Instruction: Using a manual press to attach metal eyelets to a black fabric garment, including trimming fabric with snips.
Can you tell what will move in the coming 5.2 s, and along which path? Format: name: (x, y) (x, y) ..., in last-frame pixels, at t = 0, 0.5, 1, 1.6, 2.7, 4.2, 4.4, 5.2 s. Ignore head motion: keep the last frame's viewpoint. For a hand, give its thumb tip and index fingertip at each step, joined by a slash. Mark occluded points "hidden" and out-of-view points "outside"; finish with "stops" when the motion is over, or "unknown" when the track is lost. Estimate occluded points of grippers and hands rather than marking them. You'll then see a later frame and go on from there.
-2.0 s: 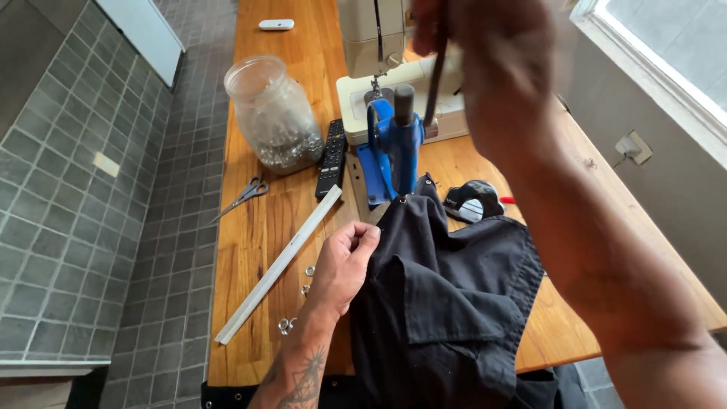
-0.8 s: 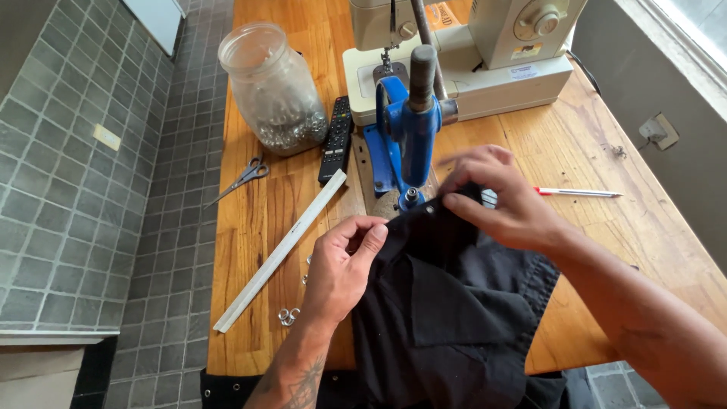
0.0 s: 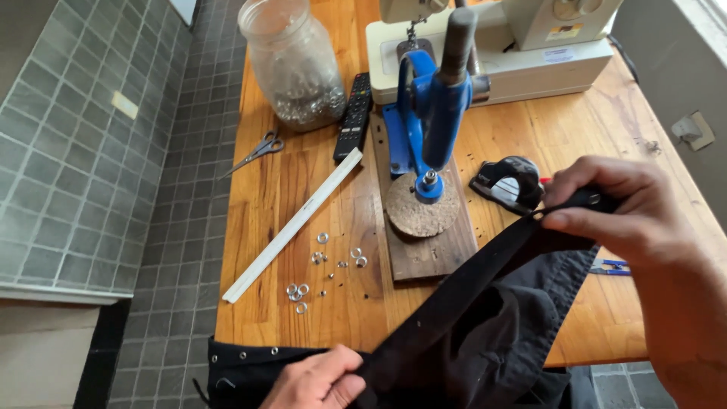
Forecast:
black fabric garment: (488, 324) (495, 322) (485, 331) (488, 331) (497, 320) (494, 318) (493, 320) (523, 295)
left hand: (363, 378)/(357, 376) (415, 377)/(407, 371) (350, 276)/(350, 261) (370, 244)/(367, 244) (428, 181)/(411, 135) unknown
right hand: (551, 224)/(554, 204) (577, 263)/(586, 250) (549, 258)/(532, 248) (545, 260)/(527, 248) (537, 251)/(523, 245) (512, 221)/(512, 217) (511, 218)/(513, 216) (547, 202)/(572, 191)

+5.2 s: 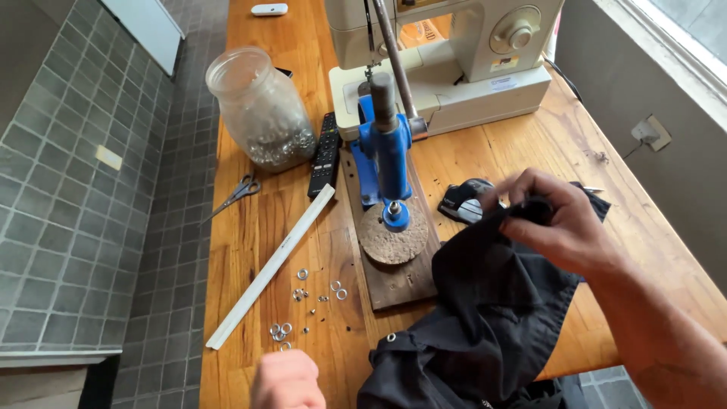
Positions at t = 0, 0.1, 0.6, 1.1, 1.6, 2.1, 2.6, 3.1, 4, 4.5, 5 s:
black fabric garment: (488, 312) (491, 315) (494, 314) (487, 301) (472, 288) (449, 289) (449, 283) (451, 284) (451, 290) (454, 294) (456, 296)
metal lever of blue hand press: (387, 34) (387, 34) (387, 34) (387, 34) (387, 34) (387, 34) (387, 34) (387, 34) (387, 34) (392, 57) (402, 98)
left hand: (311, 398)/outside (342, 355)/(364, 380) (459, 269)/(435, 274) (440, 260)/(429, 267) (402, 238)/(404, 239) (395, 215)/(398, 220) (381, 211)/(386, 218) (385, 217)/(388, 225) (405, 213)/(396, 202) stops
right hand: (500, 222)/(519, 210) (492, 231)/(513, 220) (456, 220)/(453, 228) (428, 224)/(433, 236) (418, 209)/(421, 220) (407, 217)/(411, 215) (402, 203)/(413, 209) (404, 210)/(413, 211) (398, 200)/(401, 190) unknown

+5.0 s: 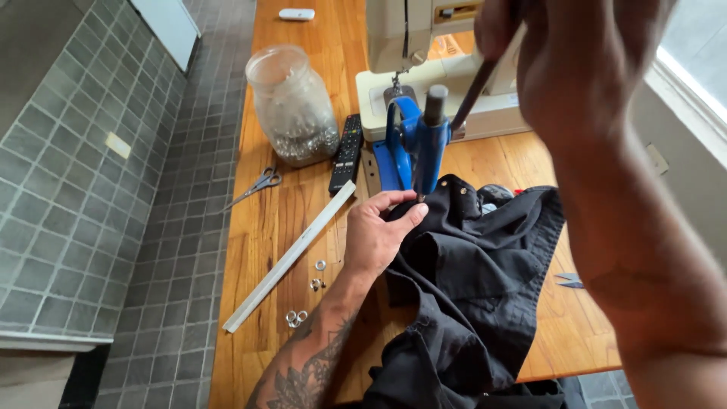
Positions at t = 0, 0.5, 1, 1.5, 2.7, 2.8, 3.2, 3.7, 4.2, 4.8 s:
black fabric garment: (471, 290) (472, 291) (467, 292) (466, 293) (473, 294) (476, 299) (470, 309) (462, 326) (471, 315) (483, 303)
metal lever of blue hand press: (482, 77) (502, 116) (497, 159) (492, 155) (438, 41) stops
left hand: (425, 208)/(418, 196) (426, 213)/(410, 179) (428, 217)/(410, 180) (425, 212)/(412, 183) (412, 218)/(414, 192) (420, 220)/(426, 195) (381, 234)/(377, 211) (343, 296)/(342, 286) (331, 285)/(329, 298) (420, 203)/(418, 196)
right hand: (572, 10)/(498, 41) outside/(594, 59) (698, 303)/(597, 279) (689, 272)/(596, 261) (436, 219)/(438, 182) (440, 227)/(440, 196) (470, 279)/(462, 270) (486, 287)/(480, 278) (487, 281)/(480, 274) (490, 272)/(486, 270)

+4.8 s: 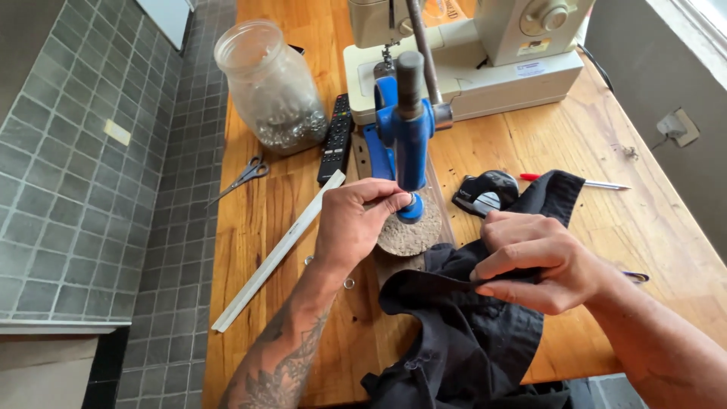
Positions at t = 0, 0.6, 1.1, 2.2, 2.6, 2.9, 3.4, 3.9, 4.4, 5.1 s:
black fabric garment: (471, 324) (476, 321) (480, 309) (466, 285) (470, 284) (471, 284) (470, 288) (463, 284) stops
left hand: (409, 201)/(406, 193) (409, 201)/(408, 193) (429, 280)/(415, 251) (407, 203)/(409, 209) (406, 199)/(411, 207) (407, 209)/(411, 218) (412, 219)/(415, 226) (398, 195)/(404, 207) (401, 200)/(403, 209) (413, 204)/(408, 193)
right hand: (479, 289)/(476, 285) (479, 288)/(475, 284) (466, 243)/(464, 232) (405, 211)/(408, 208) (409, 205)/(415, 205) (414, 214)/(417, 214) (426, 217)/(429, 217) (403, 189)/(404, 192) (402, 199)/(401, 195) (456, 102)/(433, 102)

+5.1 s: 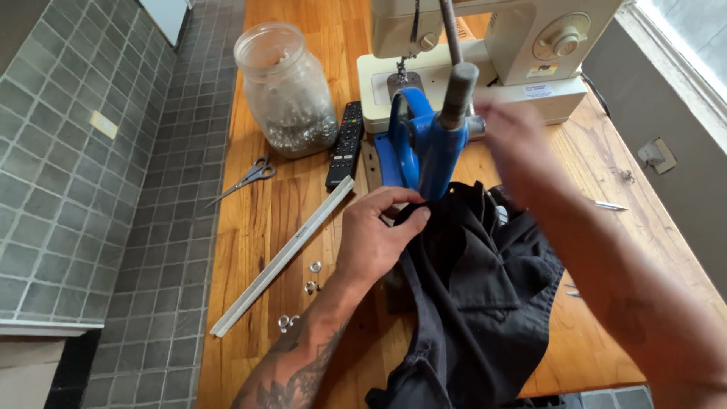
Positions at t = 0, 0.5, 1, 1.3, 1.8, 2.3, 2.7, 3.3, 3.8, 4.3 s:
black fabric garment: (477, 295) (481, 296) (483, 295) (475, 297) (473, 302) (476, 301) (482, 301) (486, 335) (492, 343) (493, 336)
metal lever of blue hand press: (451, 28) (485, 48) (533, 118) (540, 167) (558, 215) (500, 49) (461, 54) stops
small silver eyelet: hidden hidden hidden hidden hidden (419, 207) (426, 207) (527, 260) hidden hidden
left hand: (429, 210)/(424, 199) (429, 206)/(427, 195) (415, 206)/(413, 179) (403, 200)/(406, 188) (407, 202)/(410, 197) (403, 218)/(401, 221) (402, 214)/(405, 210) (367, 244)/(371, 229) (327, 294)/(330, 281) (318, 323)/(317, 323)
right hand: (478, 113)/(455, 112) outside (623, 33)/(592, 53) outside/(668, 216) outside/(694, 365) outside (451, 186)/(440, 137) (527, 280)/(510, 259) (537, 297)/(529, 288) (545, 299)/(532, 288)

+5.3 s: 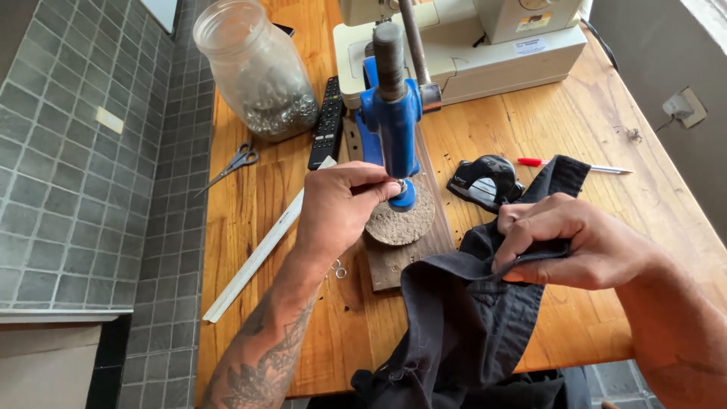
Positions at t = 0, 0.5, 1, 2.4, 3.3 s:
black fabric garment: (471, 318) (471, 319) (471, 319) (457, 283) (444, 284)
left hand: (399, 189)/(396, 183) (400, 192)/(398, 183) (396, 191)/(396, 178) (404, 200)/(406, 204) (393, 183)/(392, 197)
right hand: (508, 274)/(496, 274) (507, 274)/(497, 274) (507, 271)/(499, 270) (408, 202)/(417, 200) (394, 179)/(397, 179)

